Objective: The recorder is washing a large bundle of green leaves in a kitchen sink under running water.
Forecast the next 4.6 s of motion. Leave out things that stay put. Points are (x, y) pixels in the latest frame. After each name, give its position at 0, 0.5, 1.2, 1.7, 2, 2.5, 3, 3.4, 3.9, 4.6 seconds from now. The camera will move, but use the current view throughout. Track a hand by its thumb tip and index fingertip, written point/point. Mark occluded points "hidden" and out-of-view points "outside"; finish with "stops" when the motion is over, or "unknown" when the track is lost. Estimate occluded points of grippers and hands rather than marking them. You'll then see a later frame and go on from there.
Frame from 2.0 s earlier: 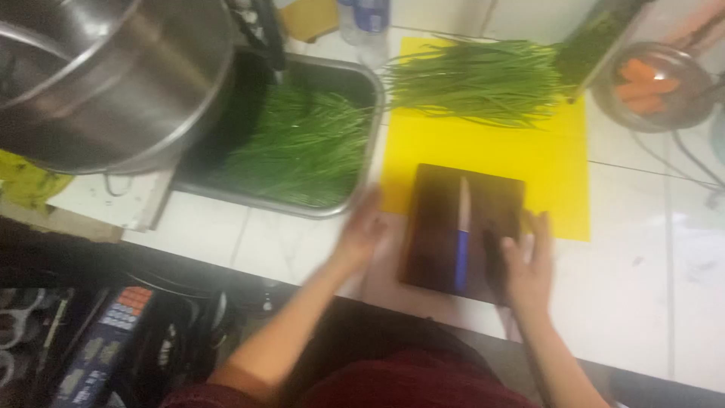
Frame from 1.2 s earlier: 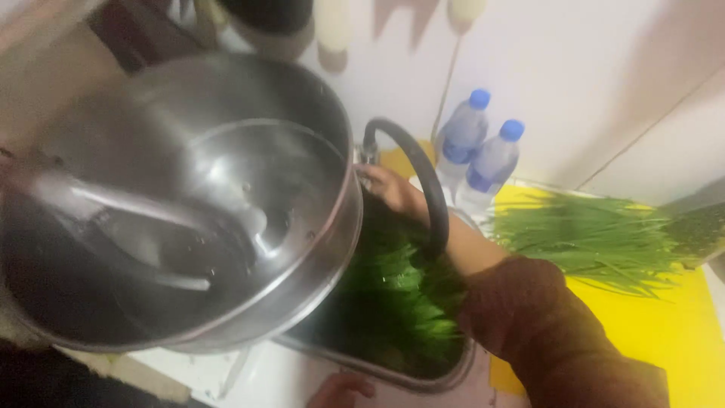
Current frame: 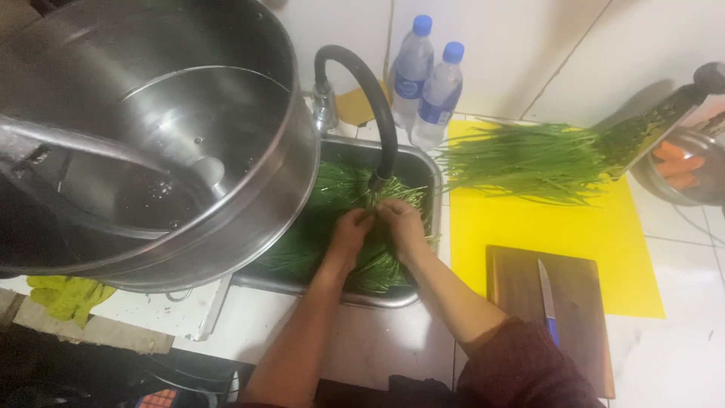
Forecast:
bunch of green chives: (369, 229) (373, 223) (374, 219) (381, 218) (379, 216) (380, 206) (392, 194) (452, 172) (372, 235) (377, 213)
left hand: (372, 219)/(378, 212) (379, 221)/(383, 225) (374, 214)/(381, 215) (379, 203)/(389, 203) (355, 196)/(389, 201) (376, 195)/(389, 197) (374, 218)/(372, 231) (330, 233)/(332, 239) (349, 223)/(354, 221) (377, 204)/(372, 195)
right hand: (381, 205)/(376, 205) (387, 195)/(380, 208) (388, 202)/(385, 207) (391, 202)/(377, 194) (384, 195)/(367, 191) (381, 174)/(374, 172) (435, 137)/(419, 138) (531, 123)/(515, 121) (415, 183)/(409, 186) (390, 172)/(382, 166)

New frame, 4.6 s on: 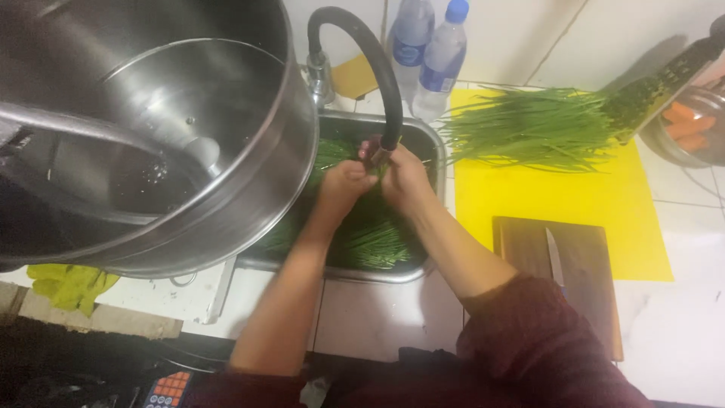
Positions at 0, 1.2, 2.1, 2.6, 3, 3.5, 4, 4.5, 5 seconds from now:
bunch of green chives: (374, 190) (375, 193) (374, 194) (375, 196) (373, 190) (374, 189) (381, 174) (413, 146) (451, 146)
left hand: (373, 181)/(368, 172) (378, 186)/(375, 183) (376, 181)/(379, 181) (373, 181)/(373, 184) (372, 179)/(368, 178) (371, 183)/(374, 185) (381, 189)/(381, 197) (349, 199)/(350, 209) (317, 131)/(309, 132)
right hand: (385, 146)/(377, 140) (387, 177)/(388, 175) (382, 180)/(383, 179) (385, 181)/(389, 178) (380, 179)/(387, 181) (370, 173)/(368, 163) (401, 143)/(399, 139) (479, 92)/(482, 88) (503, 107)/(501, 109)

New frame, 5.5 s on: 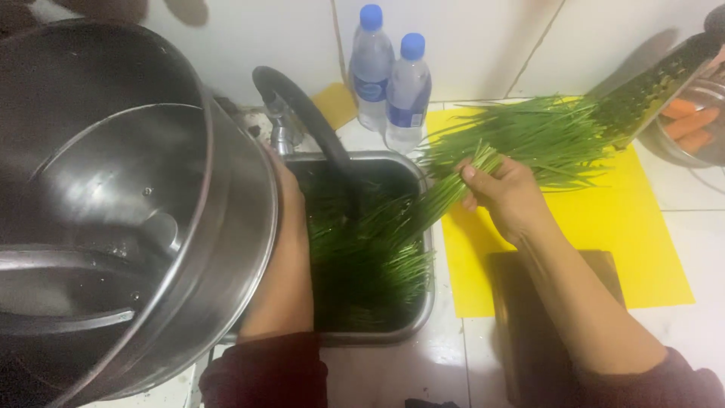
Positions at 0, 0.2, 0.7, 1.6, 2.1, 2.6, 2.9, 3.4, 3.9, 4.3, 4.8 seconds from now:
bunch of green chives: (433, 204) (429, 206) (418, 212) (402, 177) (439, 142) (507, 153) (495, 153) hidden hidden hidden hidden
left hand: (262, 145)/(258, 141) (282, 157)/(274, 148) (273, 159)/(278, 159) (300, 207)/(330, 208) (290, 246)/(292, 231) (310, 239)/(315, 231) (310, 244)/(310, 233) (369, 261)/(357, 232) (412, 289)/(404, 232) (390, 233)/(385, 226) (356, 231)/(368, 233)
right hand: (467, 170)/(463, 167) (458, 172)/(454, 165) (445, 182)/(441, 178) (482, 130)/(482, 128) (486, 116)/(487, 107) (568, 151)/(565, 149) (570, 143)/(568, 145) (469, 202)/(466, 200) (432, 233)/(427, 228) (422, 223)/(413, 213) (359, 210)/(361, 220)

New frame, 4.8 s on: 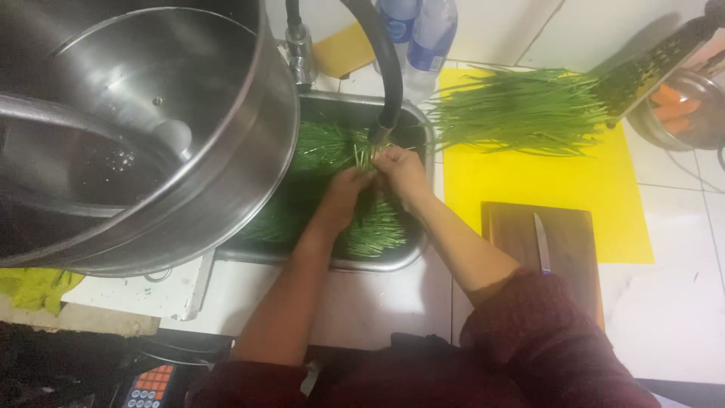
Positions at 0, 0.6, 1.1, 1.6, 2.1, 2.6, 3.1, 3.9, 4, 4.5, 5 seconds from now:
bunch of green chives: (362, 176) (370, 187) (367, 182) (362, 182) (360, 176) (369, 175) (373, 178) (369, 178) (367, 177) (388, 150) (447, 107)
left hand: (369, 175)/(379, 179) (382, 176)/(391, 184) (374, 173)/(386, 176) (367, 168)/(379, 166) (352, 164)/(357, 149) (363, 138)/(369, 130) (369, 155)/(378, 141) (352, 161)/(359, 165) (353, 160)/(346, 150) (371, 173)/(372, 185) (323, 192)/(322, 190)
right hand: (373, 156)/(374, 166) (372, 154)/(373, 159) (377, 155)/(379, 160) (374, 155)/(378, 154) (361, 189)/(359, 173) (381, 170)/(377, 164) (387, 165)/(378, 164) (379, 150)/(370, 144) (384, 143)/(375, 137) (435, 80)/(427, 84) (548, 34)/(535, 36)

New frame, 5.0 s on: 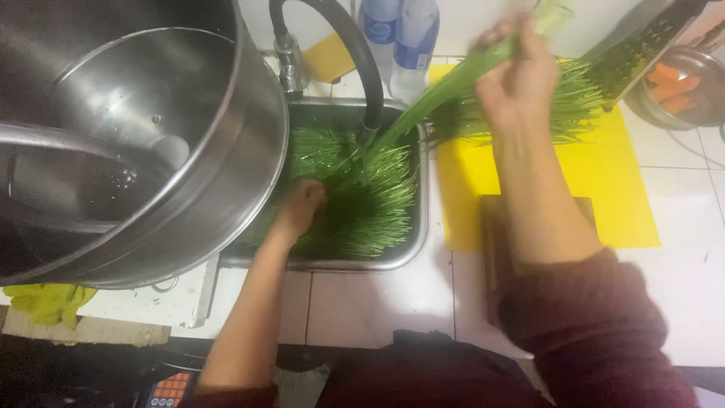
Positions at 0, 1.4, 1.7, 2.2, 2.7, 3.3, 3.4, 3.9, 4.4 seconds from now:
bunch of green chives: hidden (342, 205) (360, 184) (357, 179) (366, 179) (358, 189) (359, 187) (366, 185) (368, 181)
left hand: (321, 191)/(321, 189) (388, 206)/(382, 185) (374, 189)/(366, 181) (358, 179)/(364, 171) (378, 192)/(366, 164) (356, 174)/(348, 161) (354, 174)/(352, 166) (361, 176)/(363, 170) (361, 175)/(362, 172)
right hand: (533, 16)/(520, 18) (470, 150)/(474, 137) (404, 159)/(406, 146) (397, 129)/(380, 135) (408, 143)/(366, 142) (366, 162)/(360, 163) (374, 159)/(363, 160) (380, 156)/(372, 159) (389, 139)/(358, 157)

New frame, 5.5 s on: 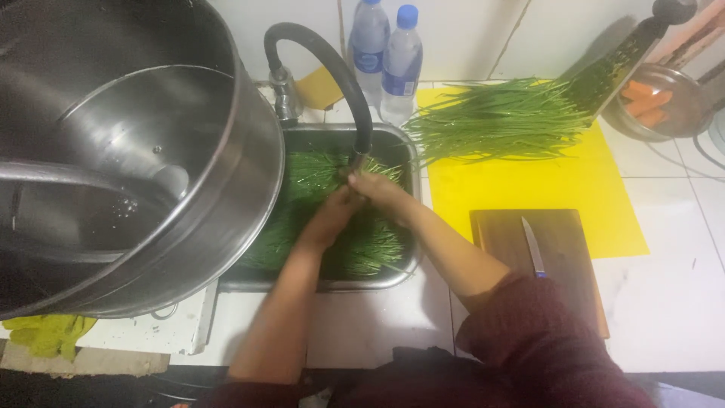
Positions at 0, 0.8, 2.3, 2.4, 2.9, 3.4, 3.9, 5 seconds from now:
bunch of green chives: (362, 209) (367, 198) (391, 170) (382, 177) (363, 183) (366, 179) (370, 177) (364, 185)
left hand: (363, 197)/(372, 195) (371, 174)/(371, 163) (309, 213)/(312, 212) (318, 212)/(306, 197) (341, 193)/(340, 197) (357, 196)/(354, 184) (354, 181)/(350, 171) (352, 178)/(348, 183)
right hand: (352, 180)/(341, 178) (363, 173)/(357, 170) (461, 110)/(451, 115) (448, 120)/(436, 122) (384, 139)/(377, 145) (376, 141)/(366, 146) (377, 134)/(369, 138) (366, 149)/(358, 153)

